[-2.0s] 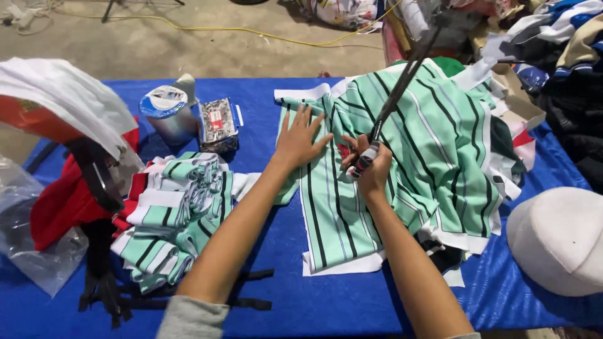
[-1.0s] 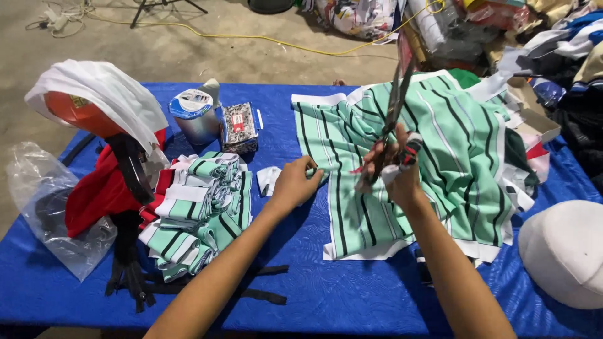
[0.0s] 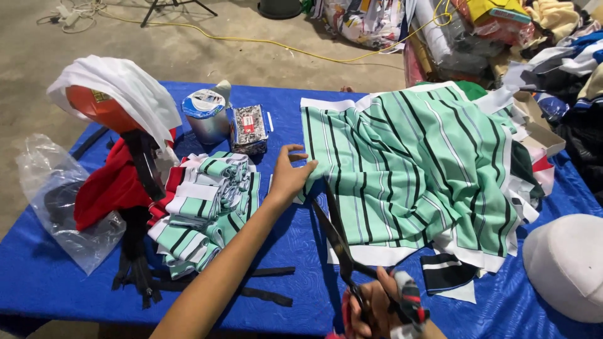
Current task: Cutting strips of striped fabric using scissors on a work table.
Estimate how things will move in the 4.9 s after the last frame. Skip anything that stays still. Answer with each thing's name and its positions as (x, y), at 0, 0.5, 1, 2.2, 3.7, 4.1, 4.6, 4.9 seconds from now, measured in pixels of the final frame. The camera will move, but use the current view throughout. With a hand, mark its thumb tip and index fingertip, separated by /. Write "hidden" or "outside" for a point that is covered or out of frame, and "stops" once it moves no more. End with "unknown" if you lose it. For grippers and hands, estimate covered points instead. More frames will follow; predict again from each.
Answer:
large black scissors: (345, 258) (342, 231) (351, 226) (341, 205) (340, 197) stops
left hand: (316, 160)/(302, 149) (322, 178)/(306, 162) (324, 171)/(313, 149) (320, 162)/(314, 176) (318, 159)/(316, 160) (315, 157)/(314, 154) (316, 161)/(315, 156) (319, 162)/(319, 165)
right hand: (376, 267)/(355, 315) (365, 231)/(351, 280) (383, 232)/(360, 279) (365, 202)/(346, 245) (360, 199)/(334, 235) stops

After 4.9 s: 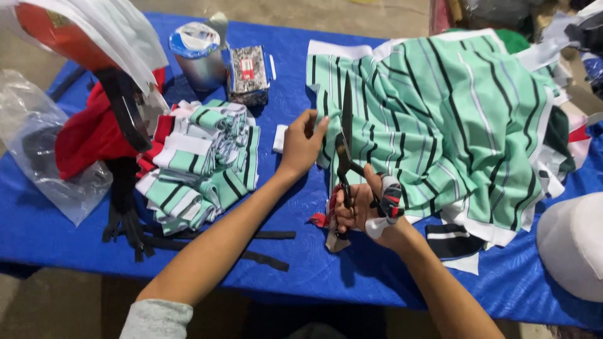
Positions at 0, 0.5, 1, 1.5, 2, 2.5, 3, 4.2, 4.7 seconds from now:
left hand: (326, 119)/(326, 122) (326, 117)/(324, 126) (317, 116)/(324, 113) (321, 120)/(323, 122) (321, 119)/(325, 116) (321, 117)/(323, 117) (318, 118)/(319, 113) (323, 126)/(323, 96) (326, 126)/(313, 92)

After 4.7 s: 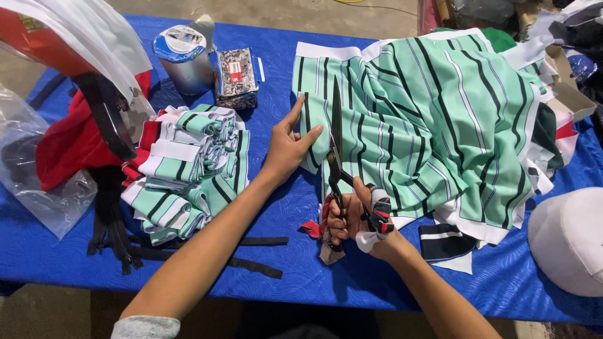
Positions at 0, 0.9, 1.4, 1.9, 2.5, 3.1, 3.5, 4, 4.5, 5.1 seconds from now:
left hand: (318, 130)/(303, 95) (320, 133)/(300, 95) (321, 134)/(301, 95) (322, 138)/(302, 95) (322, 138)/(302, 95) (325, 141)/(306, 96) (326, 143)/(308, 98) (327, 145)/(306, 97) (313, 105)/(299, 105) (317, 119)/(315, 117)
right hand: (358, 175)/(332, 212) (351, 177)/(337, 212) (352, 177)/(336, 210) (352, 174)/(336, 208) (345, 176)/(338, 208) (351, 174)/(336, 206) (353, 173)/(338, 205) (351, 175)/(340, 208) (345, 178)/(338, 207) (353, 178)/(334, 211)

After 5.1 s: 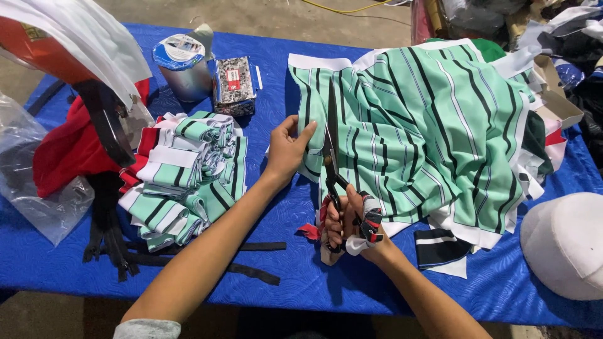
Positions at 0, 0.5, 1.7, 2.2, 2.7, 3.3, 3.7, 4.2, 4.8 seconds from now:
left hand: (314, 125)/(312, 123) (313, 133)/(313, 132) (312, 125)/(313, 136) (310, 125)/(312, 137) (312, 121)/(313, 126) (307, 124)/(311, 127) (301, 106)/(303, 118) (302, 116)/(302, 120) (301, 117)/(300, 117)

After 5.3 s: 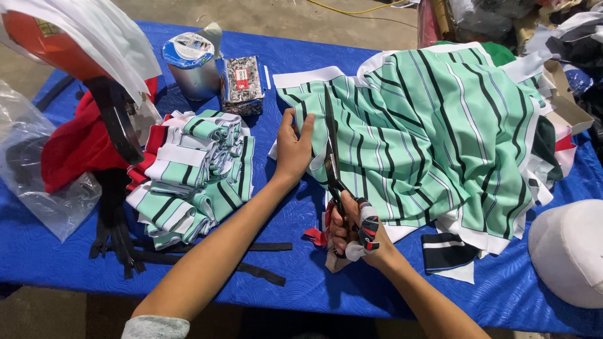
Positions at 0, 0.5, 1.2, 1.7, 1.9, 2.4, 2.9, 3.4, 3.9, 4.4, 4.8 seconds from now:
large black scissors: (333, 176) (334, 175) (333, 176) (333, 178) (340, 192) (375, 128) (404, 133) (383, 134) (383, 156) (365, 209) (360, 207)
large mint green striped fabric: (419, 142) (419, 141) (420, 141) (419, 141) (419, 142) (422, 140) (432, 137) stops
left hand: (310, 116)/(308, 116) (311, 120)/(310, 120) (312, 120)/(311, 120) (299, 110)/(292, 110) (282, 110)/(279, 116) (346, 183)/(348, 174) (317, 156)/(313, 137) (311, 164)/(318, 129) (308, 138)/(295, 135) (308, 119)/(304, 120) (310, 124)/(301, 128)
right hand: (343, 193)/(332, 222) (353, 188)/(332, 216) (344, 188)/(333, 218) (341, 193)/(339, 221) (350, 202)/(366, 234) (408, 152)/(380, 180) (415, 147)/(403, 166) (392, 143)/(383, 165) (417, 164)/(394, 201) (388, 221)/(383, 252) (378, 217)/(381, 254)

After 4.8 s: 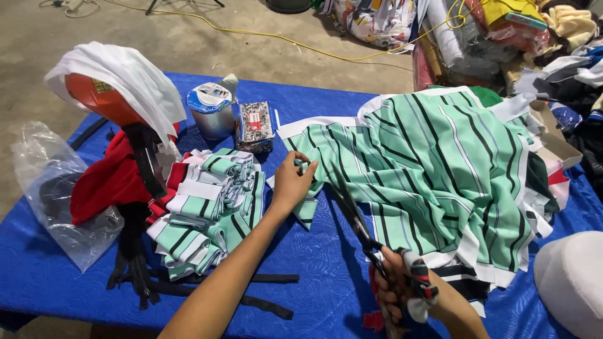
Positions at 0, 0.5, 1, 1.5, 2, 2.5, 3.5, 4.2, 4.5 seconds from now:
large black scissors: (365, 239) (352, 235) (335, 218) (342, 219) (342, 221) (354, 217) (354, 219) (352, 217) (350, 215)
left hand: (315, 162)/(307, 165) (312, 172)/(297, 160) (310, 173)/(294, 160) (312, 175)/(307, 165) (317, 180)/(300, 161) (308, 166)/(292, 143) (429, 160)/(383, 184) (330, 147)/(326, 121) (326, 168)/(303, 146)
right hand: (382, 248)/(387, 286) (366, 242)/(369, 281) (341, 229)/(354, 263) (351, 226)/(359, 261) (349, 232)/(364, 264) (364, 224)/(371, 259) (360, 227)/(367, 262) (359, 227)/(363, 261) (362, 226)/(359, 263)

